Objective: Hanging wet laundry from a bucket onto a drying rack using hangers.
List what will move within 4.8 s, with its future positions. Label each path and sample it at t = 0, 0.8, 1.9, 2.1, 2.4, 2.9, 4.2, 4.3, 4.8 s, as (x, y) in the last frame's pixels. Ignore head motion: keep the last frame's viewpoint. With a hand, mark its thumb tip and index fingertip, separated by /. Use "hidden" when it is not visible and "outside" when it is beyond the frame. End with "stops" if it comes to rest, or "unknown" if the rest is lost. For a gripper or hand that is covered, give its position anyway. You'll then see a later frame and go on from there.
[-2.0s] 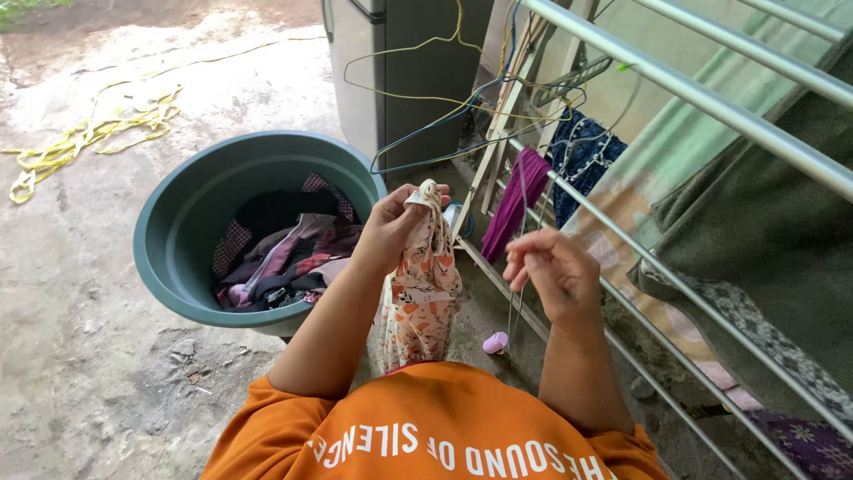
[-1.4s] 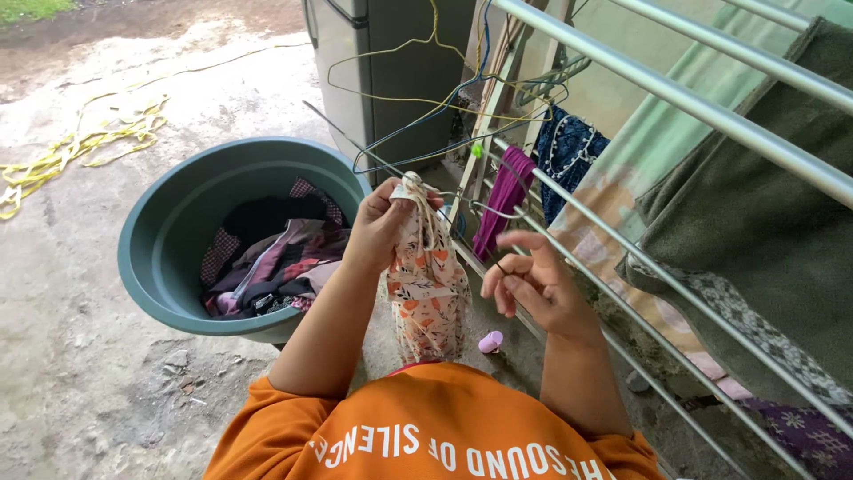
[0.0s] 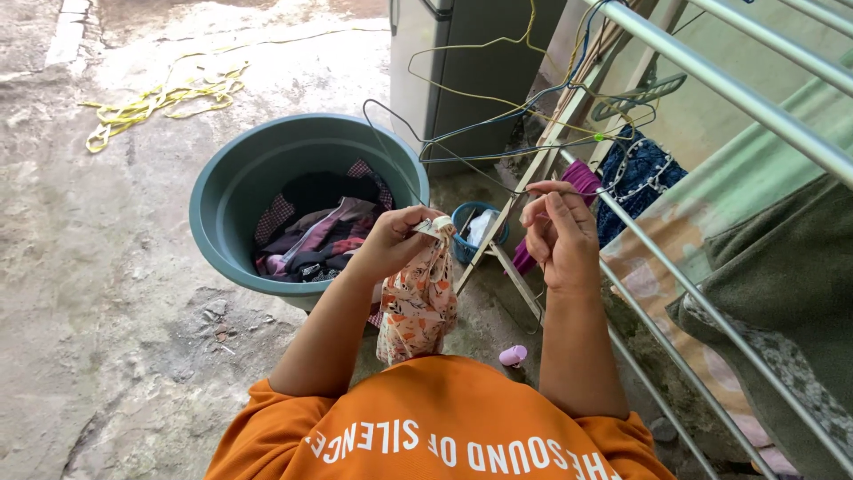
white and orange floral blouse: (420, 291) (431, 277) (435, 286) (434, 283) (432, 275) (440, 272) (436, 286) (436, 288) (441, 290)
wire hanger with green tip: (460, 193) (473, 241) (434, 255) (440, 252) (451, 245) (458, 231) (464, 239) stops
left hand: (436, 233)/(438, 236) (437, 203)/(437, 204) (454, 222)/(459, 219) (433, 207)/(438, 206) (397, 191)/(395, 200) (381, 193)/(381, 191) (394, 194)/(387, 204) (403, 200)/(400, 209) (441, 228)/(440, 228)
right hand: (557, 195)/(538, 184) (534, 208)/(518, 216) (481, 211)/(475, 212) (494, 209)/(491, 212) (514, 205)/(508, 210) (533, 203)/(530, 206) (497, 222)/(491, 222) (490, 224)/(484, 224) (486, 228)/(480, 227)

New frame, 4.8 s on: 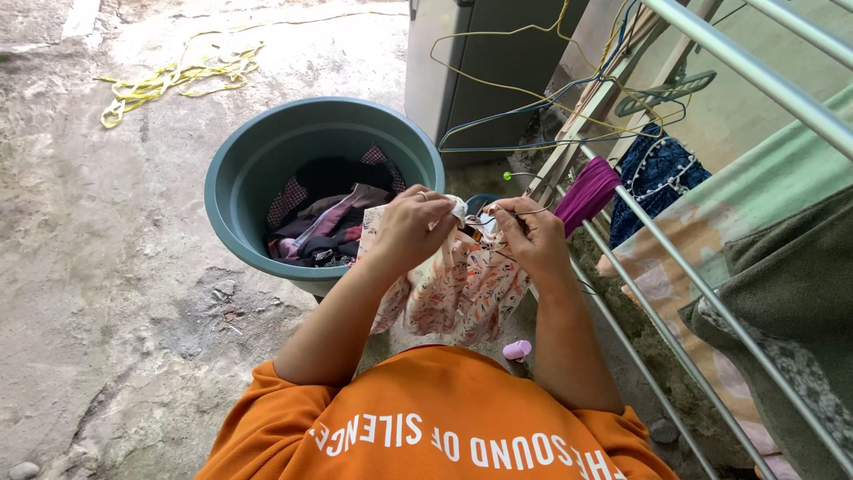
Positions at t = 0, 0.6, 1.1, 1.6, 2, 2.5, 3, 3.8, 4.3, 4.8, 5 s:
white and orange floral blouse: (450, 277) (442, 284) (450, 282) (451, 272) (450, 277) (447, 284) (441, 288) (436, 271) stops
wire hanger with green tip: (473, 229) (473, 233) (460, 232) (440, 222) (436, 222) (427, 223) (420, 231) (401, 219) (401, 215) (404, 221) (404, 221)
left hand: (453, 214)/(452, 214) (477, 232)/(472, 235) (462, 232)/(454, 228) (426, 203)/(421, 191) (425, 198)/(425, 194) (441, 200)/(448, 197) (457, 216)/(450, 215) (400, 195)/(394, 210) (400, 190)/(401, 206) (417, 196)/(424, 206) (420, 196)/(424, 209)
right hand: (499, 216)/(492, 215) (492, 216)/(480, 208) (495, 226)/(491, 215) (520, 231)/(518, 232) (514, 229)/(512, 238) (493, 239)/(497, 248) (477, 251)/(478, 257) (540, 220)/(525, 207) (540, 215)/(530, 218) (518, 214)/(503, 207) (523, 214)/(501, 192)

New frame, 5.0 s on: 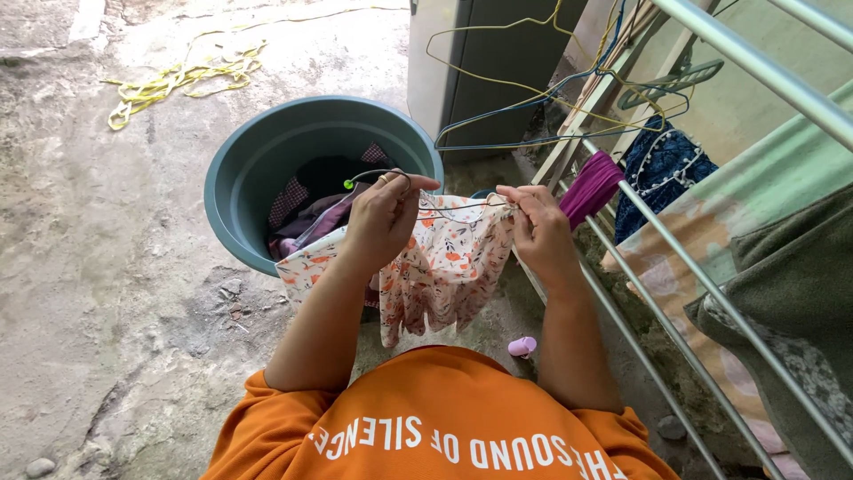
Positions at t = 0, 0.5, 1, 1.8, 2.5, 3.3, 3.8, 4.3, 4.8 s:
white and orange floral blouse: (426, 264) (425, 268) (425, 268) (423, 270) (426, 271) (428, 263) (429, 259) (440, 273) (440, 277)
wire hanger with green tip: (400, 217) (402, 218) (403, 218) (398, 217) (402, 218) (405, 213) (404, 210) (420, 228) (424, 228)
left hand: (415, 192)/(419, 205) (418, 192)/(415, 212) (418, 194)/(416, 214) (411, 184)/(403, 204) (417, 183)/(405, 209) (417, 182)/(405, 211) (417, 182)/(413, 206) (454, 205)/(449, 215) (447, 200)/(457, 199)
right hand: (520, 208)/(497, 187) (512, 205)/(500, 197) (518, 210)/(502, 202) (502, 223)/(497, 223) (508, 209)/(492, 191) (508, 200)/(538, 165) (540, 204)/(552, 172) (516, 198)/(504, 191) (467, 224)/(457, 204)

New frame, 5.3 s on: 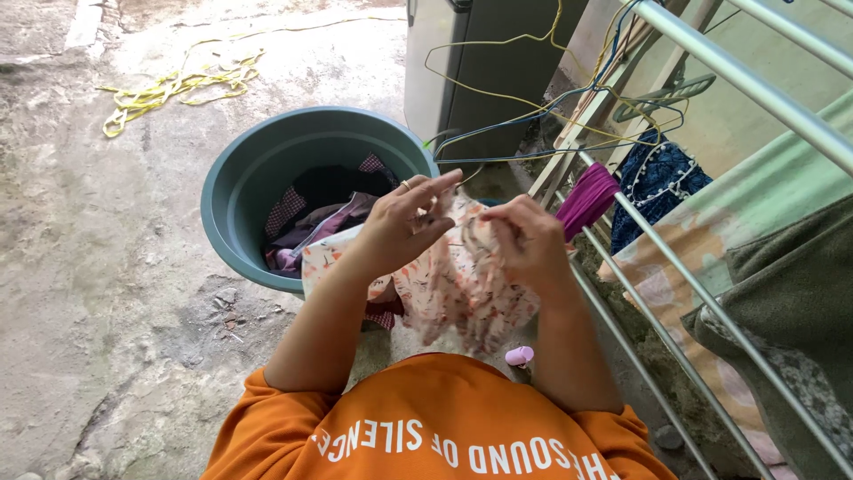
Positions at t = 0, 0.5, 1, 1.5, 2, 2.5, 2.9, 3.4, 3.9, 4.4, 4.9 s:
white and orange floral blouse: (446, 277) (460, 260) (463, 251) (467, 271) (462, 254) (466, 239) (470, 250) (462, 260) (454, 260) (444, 255) (448, 246)
wire hanger with green tip: (433, 227) (512, 201) (536, 186) (532, 181) (518, 159) (486, 140) (514, 152) (519, 160) (490, 166) (515, 165) (436, 139)
left hand: (456, 225)/(457, 176) (405, 190)/(413, 183) (380, 191)/(381, 166) (416, 183)/(420, 173) (407, 164)/(408, 157) (391, 143)/(394, 139) (406, 152)/(409, 145) (405, 156)/(409, 146) (442, 166)/(444, 164) (431, 175)/(436, 170) (395, 146)/(399, 141)
right hand: (490, 222)/(481, 215) (559, 192)/(549, 190) (593, 177)/(584, 176) (568, 181)/(555, 179) (606, 177)/(596, 163) (596, 167)/(605, 143) (577, 157)/(576, 158) (570, 170)/(562, 167) (547, 178)/(538, 173) (558, 170)/(548, 148) (574, 204)/(612, 173)

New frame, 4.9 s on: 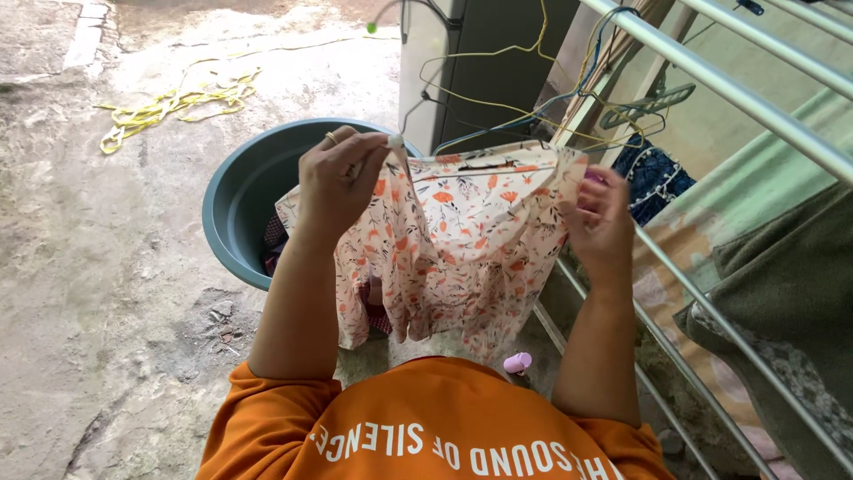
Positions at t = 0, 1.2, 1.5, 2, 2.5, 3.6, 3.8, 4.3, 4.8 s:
white and orange floral blouse: (440, 243) (433, 254) (425, 247) (439, 255) (447, 266) (455, 249) (454, 252) (454, 257) (433, 255)
wire hanger with green tip: (426, 140) (428, 156) (428, 157) (443, 161) (459, 159) (482, 148) (483, 147) (490, 156) (497, 172)
left hand: (387, 146)/(391, 141) (386, 156)/(389, 155) (388, 159)/(391, 156) (401, 164)/(408, 156) (412, 167)/(415, 158) (377, 161)/(382, 153) (379, 162)/(385, 156) (378, 166)/(385, 161) (379, 174)/(385, 164)
right hand: (561, 201)/(595, 170) (558, 185)/(576, 169) (567, 176)/(563, 172) (553, 177)/(543, 184) (559, 175)/(553, 175) (596, 180)/(588, 181) (595, 180)/(587, 181) (597, 174)/(584, 183) (553, 185)/(547, 185)

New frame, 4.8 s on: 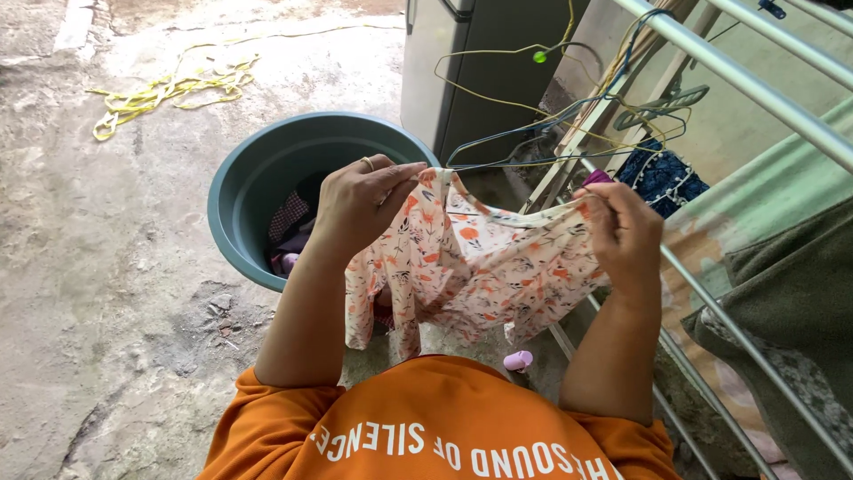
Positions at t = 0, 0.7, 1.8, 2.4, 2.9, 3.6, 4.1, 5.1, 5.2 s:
white and orange floral blouse: (464, 263) (455, 278) (526, 305) (646, 358) (710, 378) (705, 357) (722, 369) (714, 402) (711, 407)
wire hanger with green tip: (533, 180) (517, 196) (611, 227) (760, 288) outside outside (852, 330) outside outside
left hand: (413, 179)/(420, 169) (416, 184)/(416, 177) (510, 190)/(520, 182) (640, 222)/(655, 219) (722, 233)/(738, 233) (770, 236)/(793, 240) (763, 251)/(789, 245) (747, 311)/(787, 258) (738, 307)/(782, 259)
right hand: (588, 195)/(580, 194) (578, 213)/(579, 211) (724, 284)/(718, 279) outside outside outside outside (800, 427)/(827, 424) (796, 434)/(811, 429)

